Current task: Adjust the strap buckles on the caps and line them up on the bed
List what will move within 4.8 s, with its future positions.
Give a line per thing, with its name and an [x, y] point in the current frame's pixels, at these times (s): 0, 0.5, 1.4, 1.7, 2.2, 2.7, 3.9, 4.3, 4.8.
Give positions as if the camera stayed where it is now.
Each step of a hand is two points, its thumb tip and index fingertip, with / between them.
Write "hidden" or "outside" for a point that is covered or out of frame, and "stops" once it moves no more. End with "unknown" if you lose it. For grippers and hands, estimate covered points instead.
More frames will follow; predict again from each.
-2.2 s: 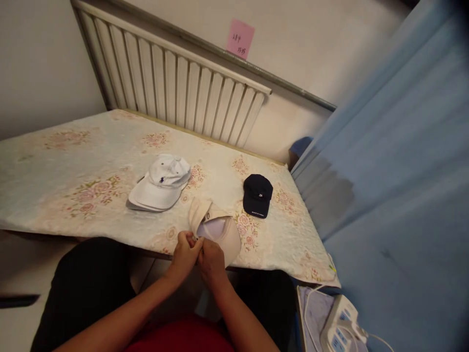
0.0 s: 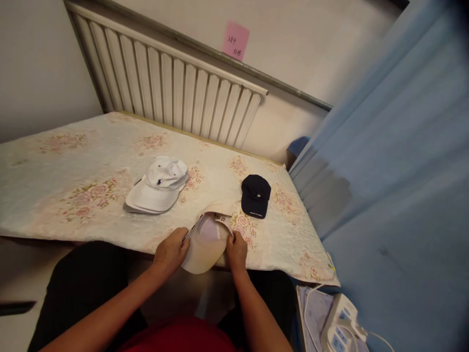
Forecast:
beige baseball cap: [208, 238] [204, 231] [196, 227] [196, 228] [195, 227] [197, 225] [197, 222] [205, 231] [204, 231]
left hand: [188, 238]/[187, 242] [179, 228]/[179, 230] [210, 244]/[213, 234] [207, 246]/[217, 238] [218, 243]/[220, 234] [230, 226]/[227, 229] [222, 215]/[225, 213] [225, 210]/[224, 210] [234, 221]/[233, 219]
right hand: [233, 236]/[230, 234] [237, 235]/[235, 241] [236, 235]/[236, 244] [236, 235]/[236, 244] [236, 236]/[234, 244] [235, 236]/[233, 243] [238, 228]/[234, 229] [242, 225]/[239, 224] [239, 225]/[237, 225]

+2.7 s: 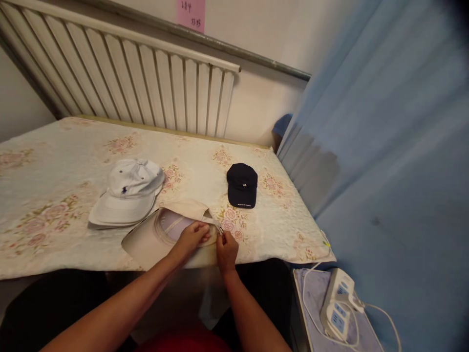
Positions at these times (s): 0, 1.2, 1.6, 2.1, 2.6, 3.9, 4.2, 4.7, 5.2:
beige baseball cap: [174, 231] [172, 228] [183, 236] [180, 237] [180, 237] [191, 238] stops
left hand: [211, 226]/[209, 229] [202, 215]/[206, 212] [204, 209]/[203, 209] [215, 218]/[214, 217] [216, 218]/[215, 217] [221, 206]/[218, 209] [223, 201]/[216, 207] [224, 215]/[218, 215] [225, 215]/[221, 217]
right hand: [221, 234]/[220, 242] [222, 225]/[218, 227] [226, 221]/[222, 221] [223, 222]/[220, 222] [220, 221]/[219, 220] [227, 219]/[226, 214] [230, 217]/[229, 213] stops

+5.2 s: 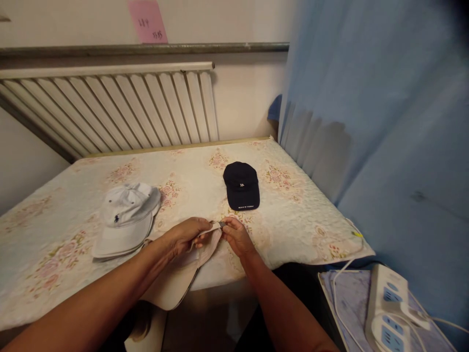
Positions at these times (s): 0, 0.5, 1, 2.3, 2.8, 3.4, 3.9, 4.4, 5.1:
left hand: [214, 228]/[211, 231] [218, 227]/[212, 231] [217, 232]/[216, 224] [215, 231]/[213, 232] [221, 237]/[220, 235] [209, 235]/[212, 227] [186, 226]/[189, 209] [171, 227]/[177, 215] [173, 229]/[177, 215]
right hand: [223, 228]/[223, 223] [221, 230]/[222, 224] [221, 231]/[222, 225] [222, 231]/[222, 225] [223, 231]/[221, 228] [227, 234]/[224, 230] [215, 236]/[217, 222] [216, 246]/[213, 229] [213, 241]/[211, 228]

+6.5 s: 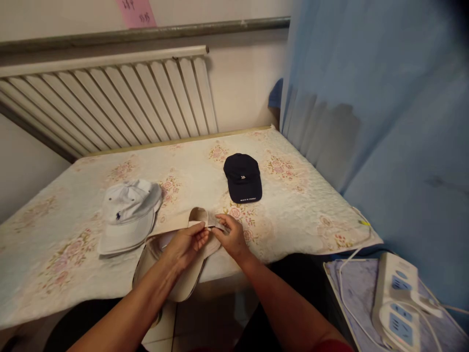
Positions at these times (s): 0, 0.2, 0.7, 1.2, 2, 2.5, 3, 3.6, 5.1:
beige baseball cap: [177, 254] [176, 254] [174, 254] [174, 254] [174, 253] [174, 252] [171, 254] [157, 267] [159, 232]
left hand: [204, 226]/[205, 225] [207, 229]/[208, 228] [203, 232]/[205, 232] [210, 231]/[208, 233] [217, 234]/[213, 233] [212, 230]/[208, 235] [204, 231]/[202, 236] [190, 256]/[191, 257] [146, 249]/[152, 253]
right hand: [213, 229]/[215, 218] [211, 232]/[210, 226] [211, 235]/[210, 231] [210, 236]/[210, 231] [212, 237]/[209, 234] [211, 236]/[209, 230] [207, 243]/[207, 239] [192, 258]/[192, 256] [169, 209]/[177, 213]

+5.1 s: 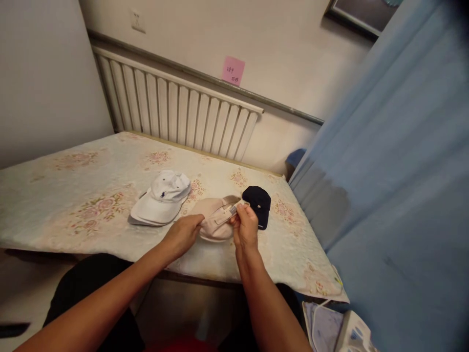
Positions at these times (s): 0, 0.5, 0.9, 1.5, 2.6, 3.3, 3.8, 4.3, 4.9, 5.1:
beige baseball cap: [218, 217] [207, 236] [203, 236] [202, 236] [199, 238] [198, 239] [197, 242] stops
left hand: [200, 225]/[201, 231] [201, 252]/[214, 248] [208, 251]/[212, 255] [210, 248]/[206, 257] [211, 255]/[212, 260] [213, 254]/[213, 259] [213, 256]/[216, 260] [213, 260]/[212, 263] stops
right hand: [238, 205]/[237, 210] [225, 233]/[227, 243] [225, 239]/[227, 241] [216, 253]/[210, 257] [221, 253]/[214, 244] [216, 255]/[213, 248] [215, 257]/[213, 250] [214, 262]/[212, 252] [218, 257]/[213, 255] [220, 255]/[214, 255]

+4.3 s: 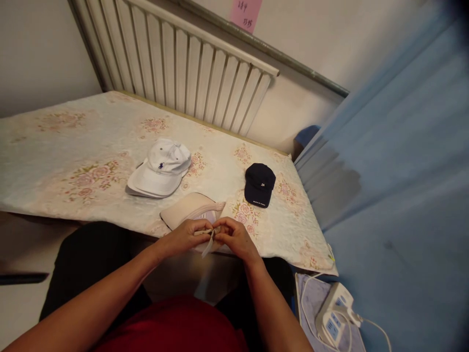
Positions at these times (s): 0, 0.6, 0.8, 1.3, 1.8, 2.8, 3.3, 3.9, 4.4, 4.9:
left hand: [214, 235]/[212, 238] [211, 233]/[211, 240] [211, 233]/[212, 240] [212, 232]/[211, 239] [214, 234]/[207, 240] [205, 254]/[206, 246] [213, 241]/[206, 244] [213, 243]/[208, 245] [213, 245]/[207, 245] [202, 249]/[207, 246]
right hand: [214, 237]/[213, 228] [218, 233]/[214, 230] [221, 231]/[214, 230] [219, 232]/[212, 227] [212, 240]/[213, 234] [215, 241]/[215, 238] [212, 244]/[213, 239] [212, 244]/[215, 242] [211, 242]/[216, 241] [215, 237]/[216, 236]

